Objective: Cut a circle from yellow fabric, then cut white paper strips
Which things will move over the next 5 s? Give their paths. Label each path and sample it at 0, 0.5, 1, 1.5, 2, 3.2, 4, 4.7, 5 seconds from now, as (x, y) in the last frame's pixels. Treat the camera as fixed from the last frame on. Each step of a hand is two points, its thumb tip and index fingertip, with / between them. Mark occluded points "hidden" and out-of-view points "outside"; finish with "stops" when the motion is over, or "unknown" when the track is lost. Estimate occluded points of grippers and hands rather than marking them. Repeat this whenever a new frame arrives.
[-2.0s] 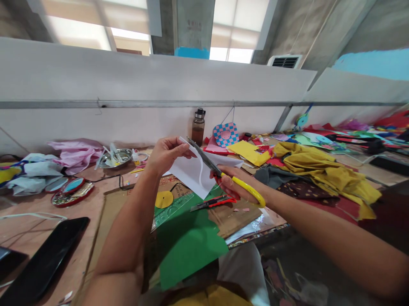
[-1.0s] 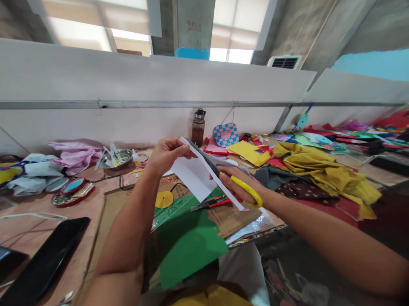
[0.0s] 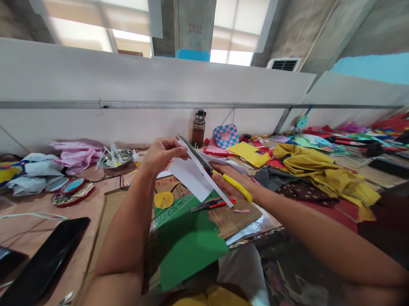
scissors with yellow and red handles: (214, 172) (214, 171) (228, 160) (253, 160) (230, 174) (274, 139) (242, 157) (205, 182) (207, 185)
white paper sheet: (196, 173) (196, 173) (202, 168) (210, 169) (209, 173) (244, 159) (290, 158) stops
narrow white paper strip: (207, 176) (206, 175) (197, 166) (197, 155) (195, 149) (201, 151) (194, 167) (194, 176) (193, 179)
left hand: (188, 151)/(184, 153) (188, 151)/(184, 153) (190, 151)/(187, 155) (185, 143)/(180, 145) (182, 136)/(176, 141) (184, 136)/(181, 142) (187, 154)/(182, 156) (198, 174)/(192, 175) (192, 174)/(186, 176)
right hand: (209, 174)/(210, 182) (209, 174)/(207, 179) (216, 158)/(220, 166) (247, 158)/(247, 153) (234, 178)/(225, 171) (275, 147)/(272, 136) (230, 162)/(232, 155) (197, 190)/(198, 179) (199, 193)/(199, 182)

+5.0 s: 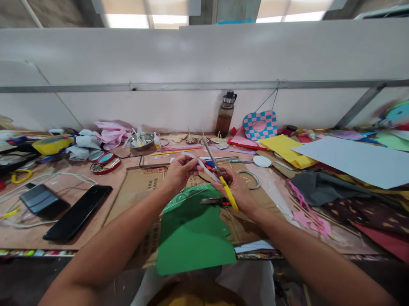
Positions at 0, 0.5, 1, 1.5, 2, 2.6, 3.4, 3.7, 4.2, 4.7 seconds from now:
scissors with yellow and red handles: (220, 177) (222, 175) (232, 173) (230, 177) (227, 177) (226, 175) (219, 180) stops
narrow white paper strip: (204, 167) (201, 162) (202, 176) (214, 173) (216, 175) (203, 163) (193, 156) (191, 156) stops
left hand: (202, 160)/(197, 163) (203, 160)/(197, 160) (208, 173)/(207, 171) (211, 180)/(218, 183) (220, 180)/(216, 177) (206, 163)/(199, 166) (193, 158)/(191, 158) (193, 158)/(191, 157) (194, 158)/(191, 157) (191, 162)/(189, 157)
right hand: (209, 184)/(212, 171) (211, 183)/(212, 173) (218, 178)/(220, 170) (212, 183)/(219, 172) (211, 186)/(218, 169) (213, 181)/(217, 166) (211, 187)/(214, 170) stops

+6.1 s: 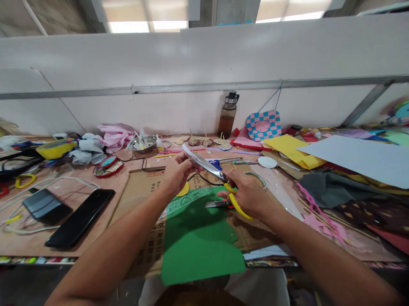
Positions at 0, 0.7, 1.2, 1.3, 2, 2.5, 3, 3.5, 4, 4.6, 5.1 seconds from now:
narrow white paper strip: (195, 157) (196, 158) (194, 157) (194, 157) (191, 156) (190, 155) (192, 156) (190, 155) (191, 154) (190, 153) (185, 152)

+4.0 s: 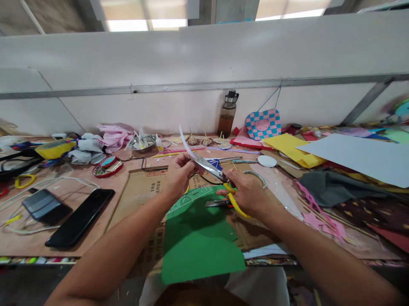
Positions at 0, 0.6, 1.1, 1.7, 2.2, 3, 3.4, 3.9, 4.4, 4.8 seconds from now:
scissors with yellow and red handles: (225, 180) (224, 180) (225, 180) (225, 180) (224, 180) (237, 172) (254, 167) (281, 181) (280, 185) (286, 183)
narrow white paper strip: (190, 153) (189, 153) (184, 152) (185, 151) (188, 153) (182, 152) (186, 150) (199, 171) (207, 181) (205, 195)
left hand: (198, 166)/(195, 162) (196, 162)/(194, 160) (199, 165)/(196, 162) (200, 159)/(194, 163) (200, 163)/(194, 162) (192, 158)/(186, 158) (196, 158)/(192, 159) (201, 163)/(199, 163) (215, 191)/(205, 194) (214, 201)/(205, 202)
right hand: (217, 187)/(219, 173) (217, 189)/(218, 173) (218, 186)/(219, 173) (218, 186)/(219, 174) (217, 187)/(219, 173) (226, 171)/(230, 165) (246, 169)/(250, 162) (276, 185)/(279, 174) (276, 183)/(277, 176) (255, 168)/(250, 169)

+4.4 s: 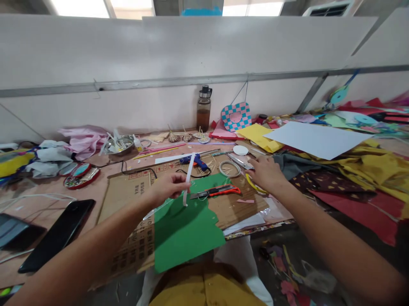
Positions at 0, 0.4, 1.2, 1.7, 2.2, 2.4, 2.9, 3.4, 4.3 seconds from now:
narrow white paper strip: (188, 178) (188, 191) (190, 205) (185, 201) (202, 201) (199, 200) (190, 206) (185, 200) (183, 207)
left hand: (195, 187)/(188, 190) (195, 195)/(188, 197) (197, 192)/(193, 201) (196, 194)/(189, 201) (208, 199)/(203, 204) (207, 193)/(206, 194) (197, 181)/(191, 185) (189, 179)/(187, 179) (192, 178)/(188, 181)
right hand: (247, 170)/(248, 164) (230, 160)/(226, 161) (224, 152)/(222, 154) (200, 170)/(201, 179) (199, 176)/(202, 177) (200, 171)/(204, 174) (205, 167)/(204, 167) (271, 156)/(269, 157) (302, 187)/(298, 189)

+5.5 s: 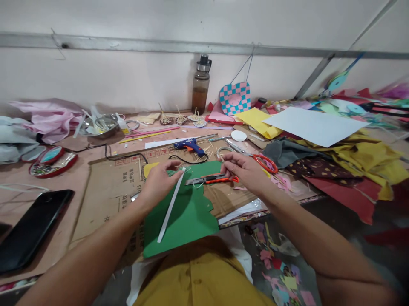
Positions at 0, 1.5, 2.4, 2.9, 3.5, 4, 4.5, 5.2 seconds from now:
roll of white tape: (226, 154) (226, 155) (188, 176) (191, 194) (188, 190) (195, 184) (192, 187) (193, 191)
small wooden stick: (222, 159) (170, 156) (159, 154) hidden hidden hidden hidden hidden
left hand: (183, 172)/(184, 167) (178, 159)/(177, 161) (173, 157)/(173, 155) (176, 160)/(174, 168) (169, 159)/(165, 167) (170, 161)/(167, 168) (172, 162)/(168, 169) (170, 164)/(169, 170)
right hand: (220, 164)/(220, 162) (230, 164)/(222, 162) (183, 161)/(182, 158) (182, 173)/(181, 175) (183, 187)/(185, 176) (192, 173)/(186, 173) (183, 173)/(184, 173) (178, 180)/(179, 182)

